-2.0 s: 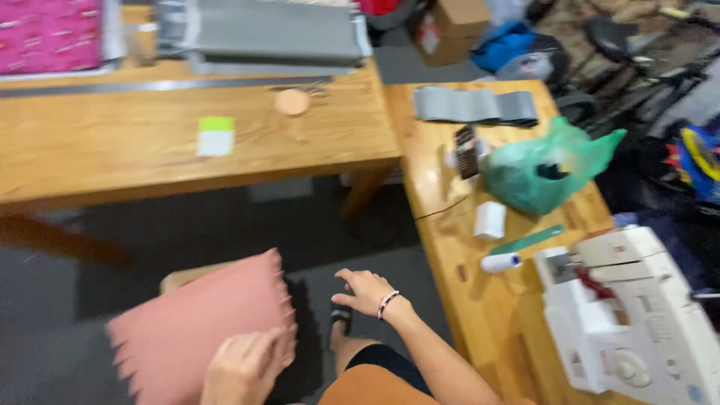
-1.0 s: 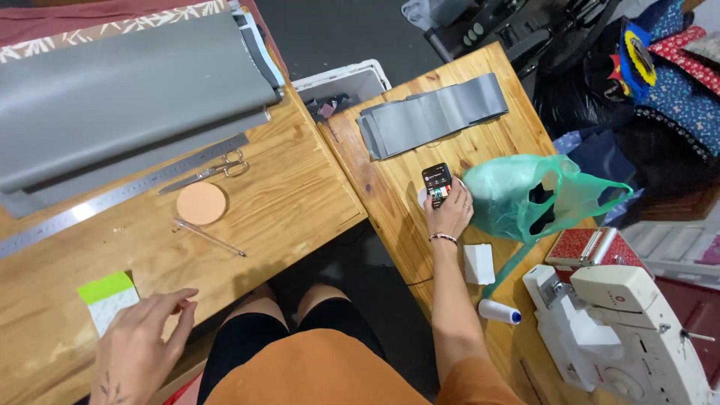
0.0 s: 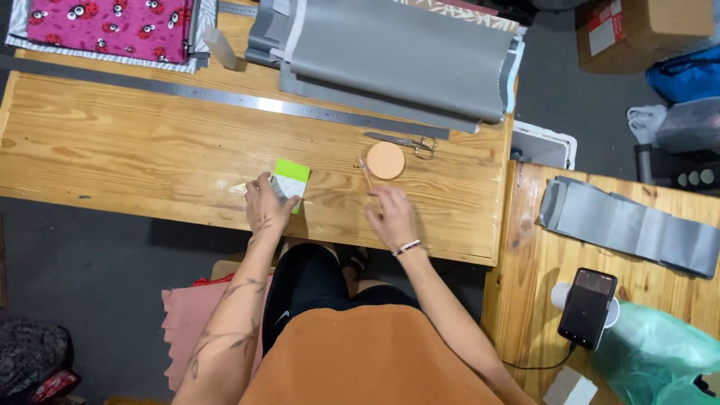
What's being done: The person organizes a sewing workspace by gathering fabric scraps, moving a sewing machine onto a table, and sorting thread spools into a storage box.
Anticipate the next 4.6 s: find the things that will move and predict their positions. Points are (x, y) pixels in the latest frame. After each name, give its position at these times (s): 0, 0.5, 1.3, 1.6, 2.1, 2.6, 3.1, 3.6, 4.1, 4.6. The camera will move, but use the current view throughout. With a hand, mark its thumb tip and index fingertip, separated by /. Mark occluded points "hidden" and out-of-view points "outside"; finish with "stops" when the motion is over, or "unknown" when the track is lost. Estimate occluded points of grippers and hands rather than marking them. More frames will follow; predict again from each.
green and white card packet: (289, 183) (293, 198) (348, 155) (490, 182) (557, 231) (550, 229) stops
large stack of folded gray fabric: (394, 62) (394, 62) (394, 62) (394, 62) (394, 62) (397, 49) (398, 50) outside outside (45, 90)
left hand: (295, 199)/(268, 175) (263, 184)/(261, 179) (295, 145)/(292, 135) (366, 164)/(367, 156) (351, 126)/(344, 119) (280, 53)/(277, 79) (305, 18)/(290, 46) outside outside (44, 224)/(56, 210)
right hand: (371, 207)/(369, 193) (298, 190)/(293, 158) (348, 154)/(356, 156) (499, 181)/(533, 185) (537, 204)/(572, 190) (477, 99)/(492, 125) (486, 109)/(490, 122) (502, 57)/(501, 65) outside outside

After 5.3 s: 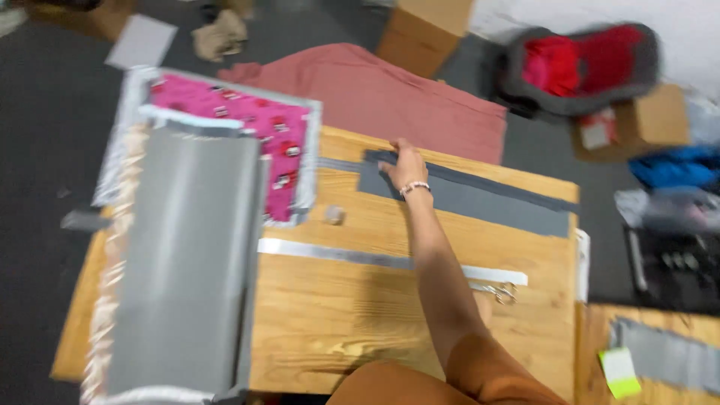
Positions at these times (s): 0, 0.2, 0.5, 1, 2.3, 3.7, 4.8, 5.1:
long dark gray fabric strips: (467, 194) (462, 189) (463, 190) (460, 215) (323, 293) (181, 275) stops
long steel ruler: (298, 249) (298, 249) (298, 249) (298, 249) (298, 249) (298, 249) (296, 240) (266, 231)
round peach pattern weight: (483, 308) (483, 308) (483, 308) (483, 308) (483, 308) (483, 308) (460, 302) (460, 305)
metal scissors: (493, 290) (493, 290) (493, 290) (493, 290) (493, 290) (493, 290) (463, 280) (453, 285)
thin orange pen: (456, 335) (456, 335) (456, 335) (456, 335) hidden (445, 327) (454, 274) (425, 266)
right hand: (381, 168)/(387, 145) (408, 185)/(411, 151) (412, 189)/(417, 158) (438, 231)/(436, 211) (421, 208)/(432, 202) (458, 339)/(469, 328) (463, 316)/(474, 290) (460, 314)/(465, 292)

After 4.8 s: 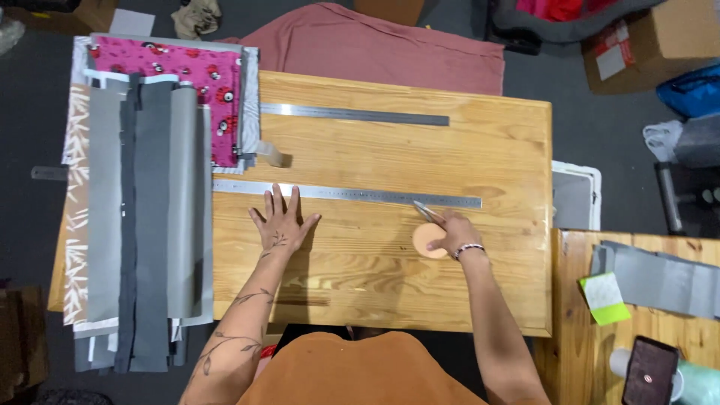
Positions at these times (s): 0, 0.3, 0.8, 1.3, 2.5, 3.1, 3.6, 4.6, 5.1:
long steel ruler: (257, 188) (231, 184) (230, 182) (270, 162) (271, 152) stops
round peach pattern weight: (430, 240) (430, 242) (329, 215) (311, 201) (228, 209) (232, 216) stops
metal scissors: (433, 217) (425, 224) (334, 196) (320, 185) (232, 217) (228, 239) stops
thin orange pen: (425, 214) (390, 205) (322, 189) (315, 176) (243, 190) (252, 202) stops
left hand: (318, 214)/(296, 188) (294, 197)/(262, 178) (287, 200)/(266, 176) (280, 189)/(252, 166) (227, 220)/(225, 211) (295, 245)/(280, 263) (368, 270)/(351, 289) (470, 302)/(459, 320) (486, 295)/(477, 310)
right hand: (429, 251)/(441, 225) (426, 249)/(433, 229) (325, 219)/(335, 201) (303, 198)/(318, 190) (258, 203)/(255, 195) (307, 217)/(316, 222) (389, 260)/(391, 283) (660, 283)/(673, 309) (684, 288)/(698, 317)

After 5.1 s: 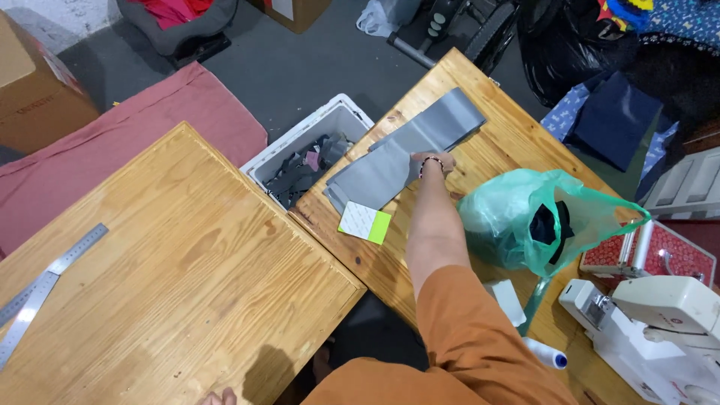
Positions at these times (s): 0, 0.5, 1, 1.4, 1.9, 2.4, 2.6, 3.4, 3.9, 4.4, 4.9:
bundle of short gray fabric strips: (405, 152) (405, 146) (390, 92) (170, 311) outside (165, 382) (165, 382) (159, 374) (160, 404) outside outside
left hand: (235, 369)/(222, 404) (248, 369)/(231, 404) (309, 341)/(293, 359) outside/(167, 371) outside outside outside outside/(112, 401) outside/(146, 377) outside outside/(554, 400)
right hand: (412, 155)/(442, 162) (414, 129)/(436, 125) (364, 115)/(402, 94) (170, 313)/(206, 272) outside/(81, 404) (189, 367)/(213, 334) (186, 369)/(211, 341) (180, 362)/(205, 344) (155, 394)/(202, 327) outside outside

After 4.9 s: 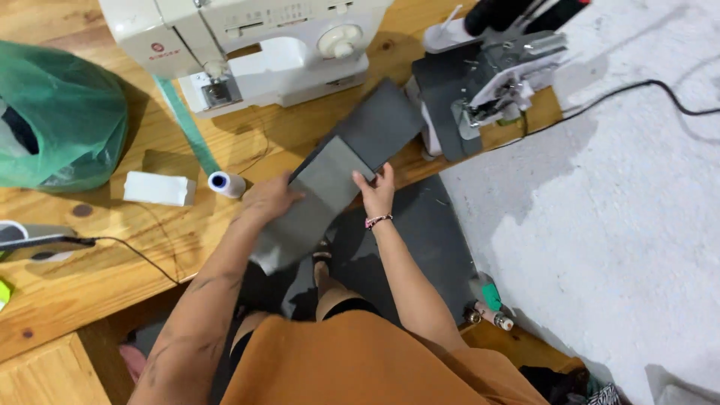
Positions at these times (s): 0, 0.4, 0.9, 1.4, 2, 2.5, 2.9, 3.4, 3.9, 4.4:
bundle of short gray fabric strips: (335, 174) (323, 171) (293, 164) (284, 133) stops
white thread spool: (226, 183) (226, 183) (230, 128) (252, 72) stops
white sewing machine: (253, 45) (253, 45) (253, 45) (253, 45) (276, 37) outside (183, 9) outside outside (100, 400)
left hand: (304, 197)/(291, 182) (289, 174)/(276, 178) (261, 169)/(259, 157) (170, 125)/(161, 114) (96, 11)/(119, 2) outside outside outside outside outside
right hand: (352, 177)/(383, 160) (238, 208)/(205, 171) (217, 143)/(216, 120) (261, 109)/(283, 89) outside outside outside outside outside outside

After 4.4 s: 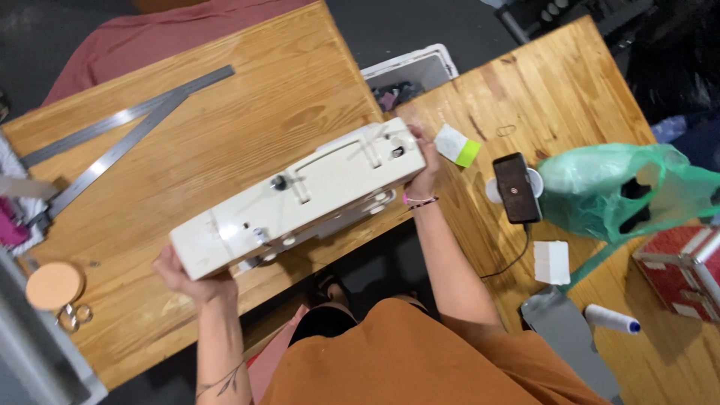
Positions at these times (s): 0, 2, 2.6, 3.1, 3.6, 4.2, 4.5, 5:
white sewing machine: (298, 200) (276, 155) (276, 155) (276, 155) (276, 155) (276, 155) (247, 190) (256, 192)
black power cord with plug: hidden hidden (388, 183) (396, 196) (405, 290) (389, 184) (388, 171) (390, 180)
left hand: (164, 250)/(183, 231) (335, 359)/(334, 368) unknown
right hand: (421, 139)/(407, 126) (403, 266)/(401, 264) (384, 187)/(384, 189) (389, 195)/(397, 195) (394, 291)/(401, 279) (389, 150)/(380, 133) (372, 154)/(370, 158) (371, 156)/(372, 156)

